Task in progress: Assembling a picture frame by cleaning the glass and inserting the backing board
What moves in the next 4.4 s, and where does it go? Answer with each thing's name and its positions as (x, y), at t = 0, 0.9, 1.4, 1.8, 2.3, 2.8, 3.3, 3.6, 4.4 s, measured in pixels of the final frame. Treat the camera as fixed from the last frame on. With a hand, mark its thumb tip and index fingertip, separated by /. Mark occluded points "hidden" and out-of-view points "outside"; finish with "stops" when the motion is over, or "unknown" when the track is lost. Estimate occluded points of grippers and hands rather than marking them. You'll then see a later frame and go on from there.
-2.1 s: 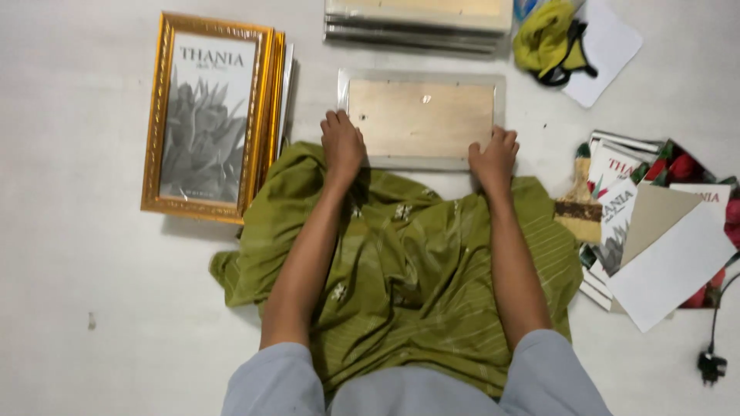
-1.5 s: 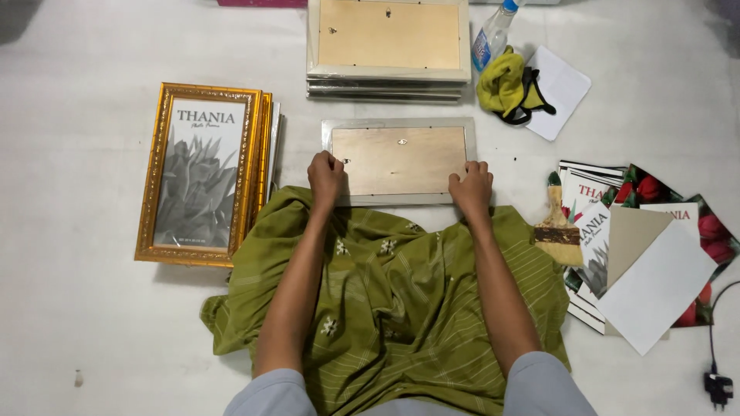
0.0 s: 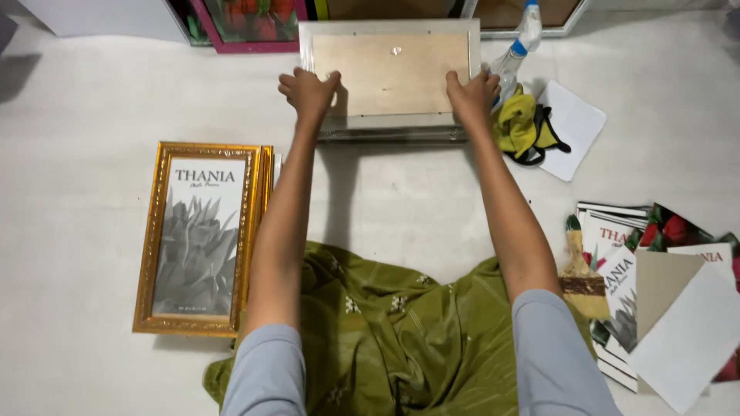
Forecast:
beige picture frame with wooden backing: (390, 74) (393, 92) stops
gold picture frame with silver-grey back: (199, 238) (197, 243) (195, 240) (195, 244) (177, 255) (376, 285) (432, 221) (419, 222) (416, 221)
left hand: (335, 73)/(311, 78) (182, 323)/(171, 337) (197, 310)/(187, 315) (190, 313)/(188, 319) (157, 322)/(144, 327) (285, 366)/(304, 339) (352, 223)/(361, 224) (335, 221)/(344, 214) (335, 212)/(309, 205)
right hand: (450, 73)/(476, 77) (248, 166)/(255, 143) (242, 161)/(254, 153) (243, 161)/(254, 149) (248, 164)/(251, 164) (478, 168)/(441, 162) (497, 205)/(502, 190) (472, 208)/(481, 197) (571, 242)/(610, 231)

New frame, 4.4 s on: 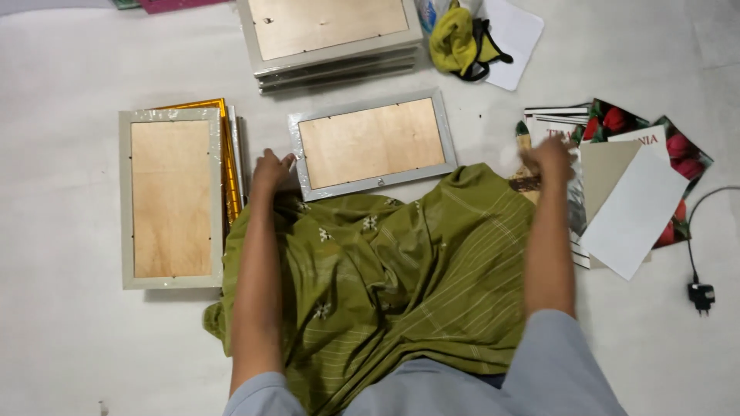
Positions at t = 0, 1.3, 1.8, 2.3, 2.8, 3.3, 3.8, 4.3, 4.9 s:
wooden paintbrush with green tip: (527, 173) (434, 102) (436, 106) (441, 119) (451, 114) (456, 131) (449, 133) (431, 139) (407, 153)
left hand: (293, 155)/(267, 153) (295, 186)/(268, 175) (294, 187)/(267, 175) (294, 185)/(265, 174) (294, 184)/(264, 172) (295, 182)/(267, 169) (297, 182)/(269, 170) stops
right hand: (526, 151)/(563, 136) (427, 104)/(435, 100) (432, 119)/(429, 82) (428, 128)/(438, 136) (433, 127)/(450, 132) (448, 141)/(464, 144) (442, 146)/(458, 151) (405, 151)/(429, 152) (391, 170)/(406, 173)

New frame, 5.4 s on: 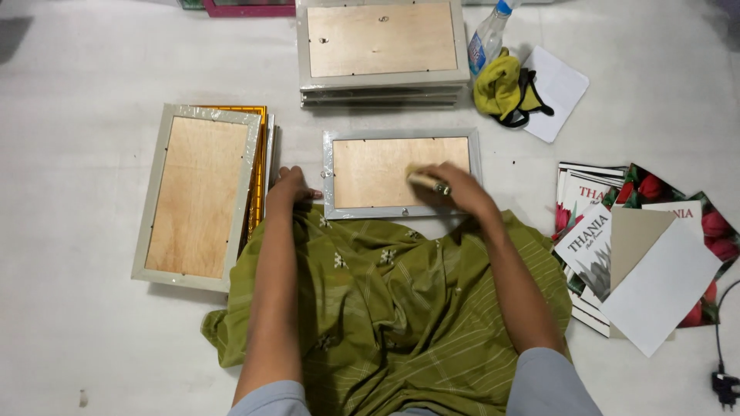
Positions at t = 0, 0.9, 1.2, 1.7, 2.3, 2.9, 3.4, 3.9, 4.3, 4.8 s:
wooden paintbrush with green tip: (425, 180) (422, 161) (396, 195) (382, 209) (347, 173) (353, 168) (356, 166) (366, 132) (456, 124) (394, 148)
left hand: (324, 196)/(299, 182) (325, 199)/(301, 184) (328, 202)/(305, 187) (329, 202)/(307, 188) (324, 199)/(306, 185) (328, 193)/(308, 180) (330, 190)/(310, 179) (328, 190)/(308, 176) (331, 189)/(309, 175) (337, 194)/(314, 180)
right hand: (419, 199)/(416, 174) (416, 165)/(410, 162) (389, 209)/(381, 199) (394, 225)/(370, 209) (354, 189)/(352, 181) (356, 193)/(350, 180) (345, 180)/(350, 181) (347, 154)/(359, 153) (439, 127)/(447, 129) (370, 161)/(381, 184)

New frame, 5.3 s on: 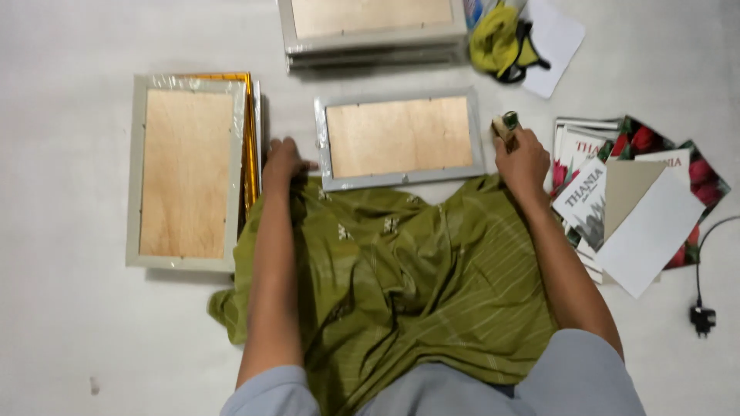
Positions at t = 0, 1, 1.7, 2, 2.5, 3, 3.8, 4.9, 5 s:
wooden paintbrush with green tip: (505, 128) (367, 175) (303, 105) (413, 93) (354, 148) (393, 131) (382, 139) stops
right hand: (498, 142)/(508, 143) (378, 197)/(369, 184) (300, 121)/(308, 115) (406, 92)/(415, 92) (344, 169)/(350, 161) (391, 148)/(397, 143) (363, 159)/(375, 161) (371, 161)/(364, 148) (380, 160)/(380, 153)

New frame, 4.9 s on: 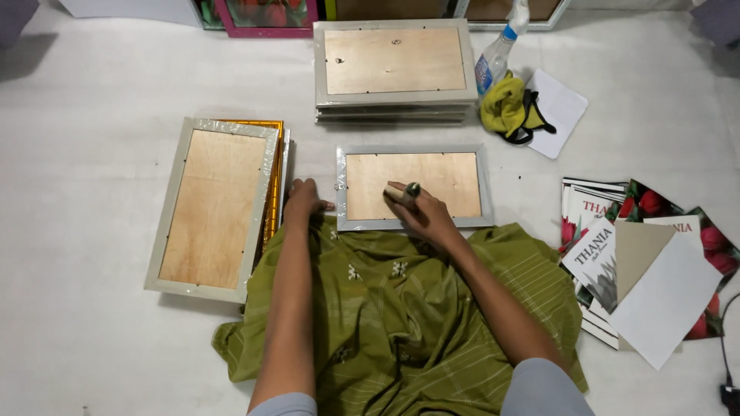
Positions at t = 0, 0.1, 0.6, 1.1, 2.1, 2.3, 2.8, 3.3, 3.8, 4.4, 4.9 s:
wooden paintbrush with green tip: (401, 194) (404, 191) (472, 169) (442, 185) (466, 175) (460, 174) (433, 185) (468, 195) (458, 184) (438, 180) (416, 178)
left hand: (333, 207)/(314, 196) (331, 207)/(313, 195) (329, 208)/(313, 195) (327, 209)/(306, 195) (326, 206)/(304, 195) (327, 206)/(305, 195) (328, 208)/(308, 195) (328, 208)/(311, 193) (329, 208)/(309, 194) (325, 183)/(312, 181) (367, 191)/(355, 168)
right hand: (390, 206)/(385, 194) (399, 206)/(400, 200) (471, 180)/(474, 158) (429, 199)/(442, 206) (454, 180)/(465, 197) (444, 183)/(460, 194) (426, 198)/(429, 184) (462, 202)/(468, 195) (442, 194)/(447, 196) (436, 185)/(431, 158) (405, 187)/(407, 190)

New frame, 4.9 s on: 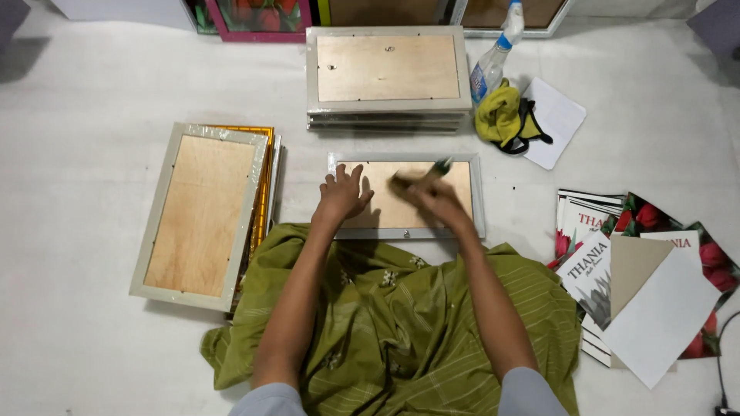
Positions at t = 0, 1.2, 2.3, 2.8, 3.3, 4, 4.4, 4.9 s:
wooden paintbrush with green tip: (419, 181) (395, 195) (400, 202) (413, 218) (506, 210) (471, 175) (406, 161) (350, 204)
left hand: (369, 194)/(358, 170) (319, 137)/(311, 126) (320, 131)/(317, 126) (332, 135)/(326, 128) (334, 135)/(328, 131) (338, 139)/(331, 137) (340, 137)/(333, 135) (329, 130)/(324, 129)
right hand: (408, 191)/(409, 193) (398, 201)/(393, 185) (400, 207)/(403, 212) (401, 223)/(404, 244) (456, 228)/(456, 217) (467, 175)/(473, 176) (394, 174)/(395, 175) (354, 225)/(354, 217)

